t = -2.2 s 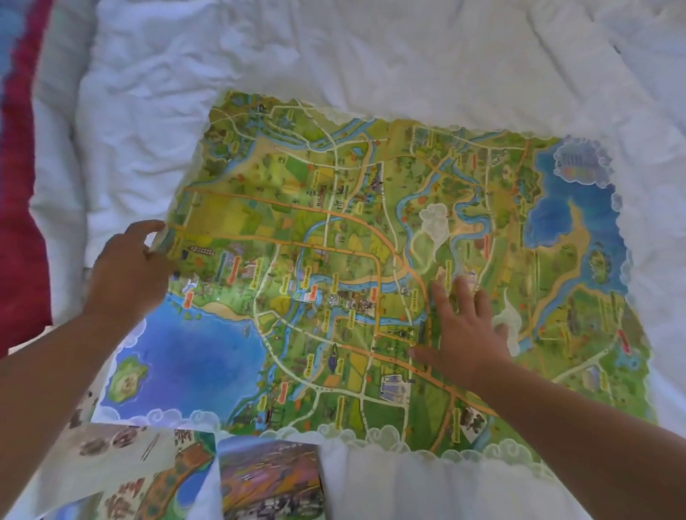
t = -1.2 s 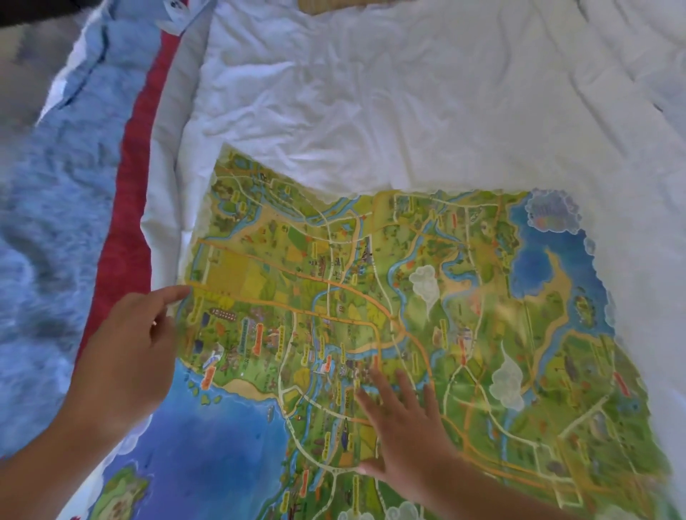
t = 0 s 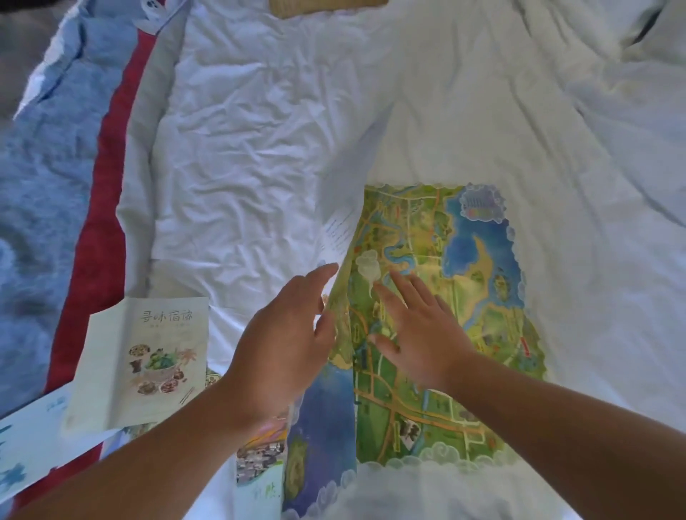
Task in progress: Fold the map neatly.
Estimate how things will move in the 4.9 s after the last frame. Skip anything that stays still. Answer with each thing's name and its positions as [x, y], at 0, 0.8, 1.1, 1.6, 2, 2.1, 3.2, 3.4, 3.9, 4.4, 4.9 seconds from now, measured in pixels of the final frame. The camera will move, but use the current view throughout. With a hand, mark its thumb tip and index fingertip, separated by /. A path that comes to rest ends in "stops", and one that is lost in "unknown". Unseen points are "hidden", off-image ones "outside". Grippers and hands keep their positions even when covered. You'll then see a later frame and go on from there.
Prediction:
illustrated fold-out tourist map: [397, 327] [434, 339] [458, 323] [441, 317] [423, 318] [421, 318] [454, 324] [425, 329] [413, 325] [406, 321] [399, 318]
left hand: [332, 308]/[339, 260] [390, 314]/[388, 262] [436, 317]/[427, 273] [469, 343]/[448, 315] [455, 389]/[431, 347] [454, 390]/[431, 347] [519, 396]/[455, 331] [501, 406]/[451, 355] [445, 395]/[444, 359] [406, 306]/[396, 268] [391, 311]/[382, 271]
right hand: [370, 330]/[378, 276] [512, 383]/[527, 327] [525, 364]/[530, 315] [531, 353]/[538, 318] [517, 340]/[522, 327] [516, 334]/[524, 325] [546, 324]/[536, 331] [544, 339]/[542, 344] [499, 340]/[484, 321] [446, 367]/[446, 314] [415, 378]/[413, 335]

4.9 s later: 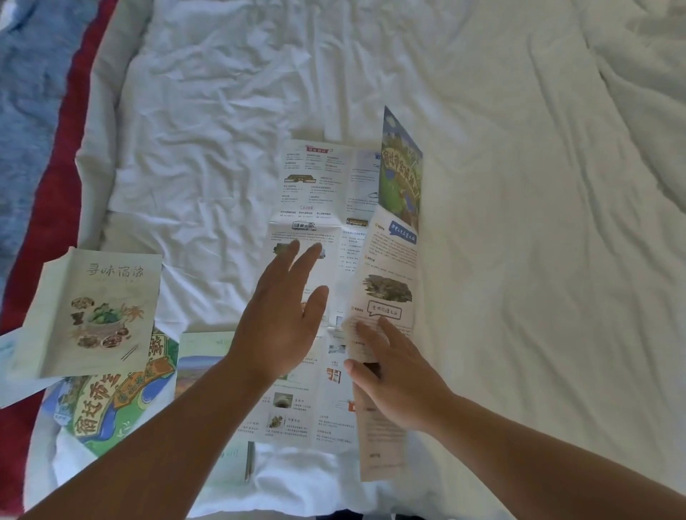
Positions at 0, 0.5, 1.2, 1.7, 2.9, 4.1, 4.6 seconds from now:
illustrated fold-out tourist map: [343, 295] [332, 293] [332, 293] [323, 300] [332, 319] [339, 323] [348, 325]
left hand: [322, 286]/[319, 240] [351, 364]/[356, 323] [354, 379]/[352, 335] [341, 386]/[342, 342] [268, 338]/[252, 311] [283, 341]/[280, 307] [301, 346]/[295, 303]
right hand: [346, 359]/[359, 314] [363, 367]/[359, 336] [374, 277]/[390, 244] [392, 282]/[390, 280] [401, 344]/[402, 338] [338, 323]/[344, 253] [374, 393]/[380, 320]

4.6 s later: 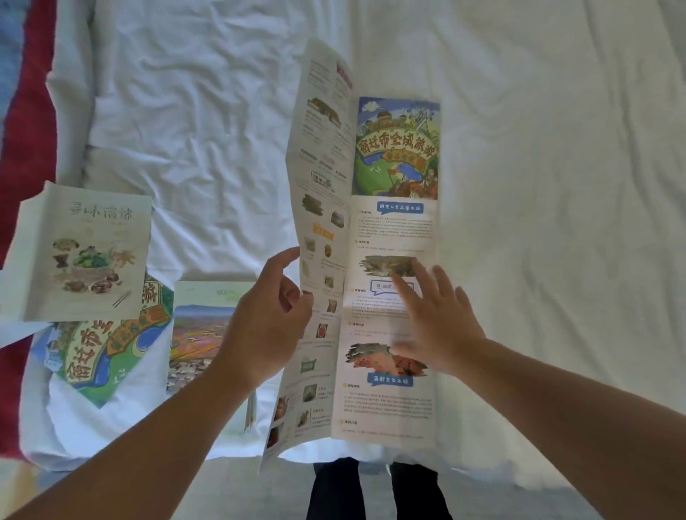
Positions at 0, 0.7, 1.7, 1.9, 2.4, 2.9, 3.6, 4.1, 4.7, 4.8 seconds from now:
illustrated fold-out tourist map: [359, 273] [400, 274] [394, 266] [395, 264] [395, 266] [405, 215] [397, 205] stops
left hand: [309, 293]/[303, 245] [420, 309]/[414, 249] [406, 385]/[406, 326] [399, 462]/[396, 371] [364, 463]/[391, 395] [356, 283]/[361, 258] [380, 250]/[380, 212] [359, 314]/[365, 266] [357, 234]/[353, 211] [355, 227]/[344, 203]
right hand: [383, 345]/[393, 271] [468, 308]/[482, 264] [424, 332]/[422, 279] [425, 331]/[423, 279] [426, 334]/[424, 290] [457, 287]/[450, 251] [421, 262]/[428, 210] [412, 262]/[422, 210] [418, 237]/[418, 211] [421, 239]/[420, 213]

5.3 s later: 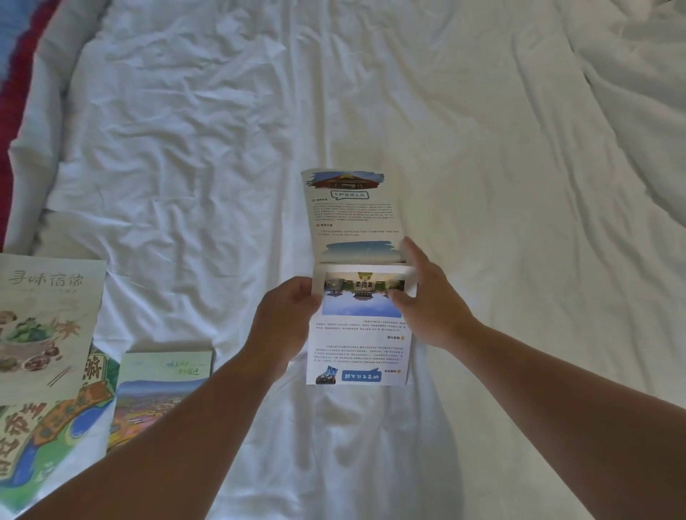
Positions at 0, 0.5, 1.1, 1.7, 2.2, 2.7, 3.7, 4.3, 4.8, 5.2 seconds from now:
illustrated fold-out tourist map: [359, 277] [361, 302] [383, 311] hidden hidden hidden hidden hidden outside outside
left hand: [317, 296]/[329, 293] [314, 289]/[315, 287] [315, 271]/[301, 223] unknown
right hand: [392, 287]/[399, 237] [404, 282]/[398, 258] [450, 258]/[455, 263] unknown

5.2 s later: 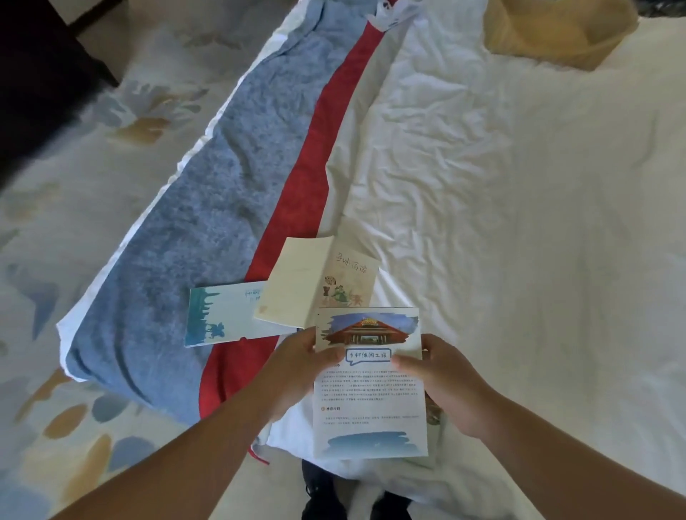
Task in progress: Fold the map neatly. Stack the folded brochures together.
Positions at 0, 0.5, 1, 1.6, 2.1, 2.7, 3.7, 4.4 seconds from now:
illustrated fold-out tourist map: [369, 382] [484, 396] stops
colorful cartoon-cover brochure: [343, 359] [343, 359] [343, 359] [343, 359] [343, 359] [343, 359] [331, 366] [351, 405]
left hand: [341, 350]/[351, 340] [459, 380]/[448, 329] [502, 412]/[492, 375] [513, 487]/[486, 437] [365, 386]/[359, 352] [324, 408]/[326, 372] [293, 375]/[286, 354] [305, 413]/[301, 386]
right hand: [391, 360]/[391, 353] [513, 385]/[505, 388] [504, 393]/[506, 368] [501, 392]/[507, 365] [487, 396]/[509, 372] [481, 401]/[504, 373] [487, 397]/[513, 363] [511, 387]/[520, 356]

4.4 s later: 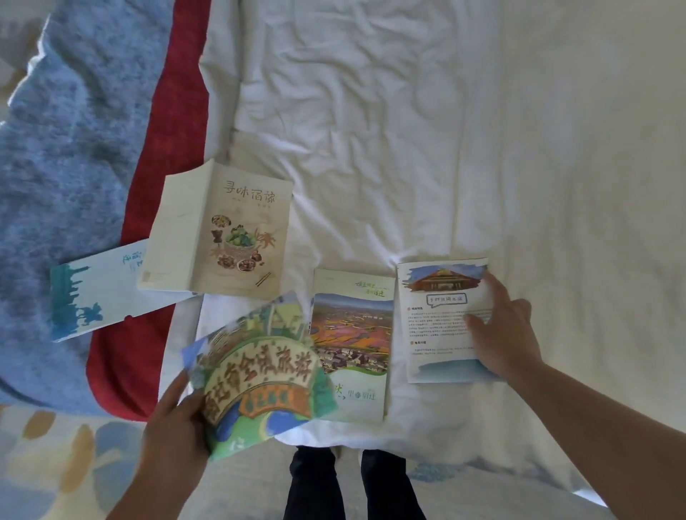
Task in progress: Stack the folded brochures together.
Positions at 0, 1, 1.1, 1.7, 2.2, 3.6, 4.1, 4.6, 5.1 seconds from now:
illustrated fold-out tourist map: [448, 319] [483, 327] [484, 329] [505, 313] [496, 331] [421, 323] [422, 325] [423, 300] [406, 317]
colorful cartoon-cover brochure: [260, 375] [355, 298] [355, 298] [353, 295] [352, 289] [351, 281] [352, 285] [352, 268] [368, 268]
left hand: [206, 395]/[202, 361] [381, 356]/[359, 284] [379, 351]/[358, 283] [365, 340]/[351, 274] [362, 337]/[353, 277] [344, 318]/[356, 285] [344, 329]/[354, 291] [310, 262]/[296, 253] [304, 268]/[304, 233]
right hand: [473, 311]/[484, 270] [519, 314]/[526, 273] [521, 314]/[523, 273] [530, 287]/[524, 251] [513, 292]/[498, 258] [418, 278]/[430, 254] [471, 315]/[467, 318] [464, 285]/[457, 284] [448, 284]/[441, 282]

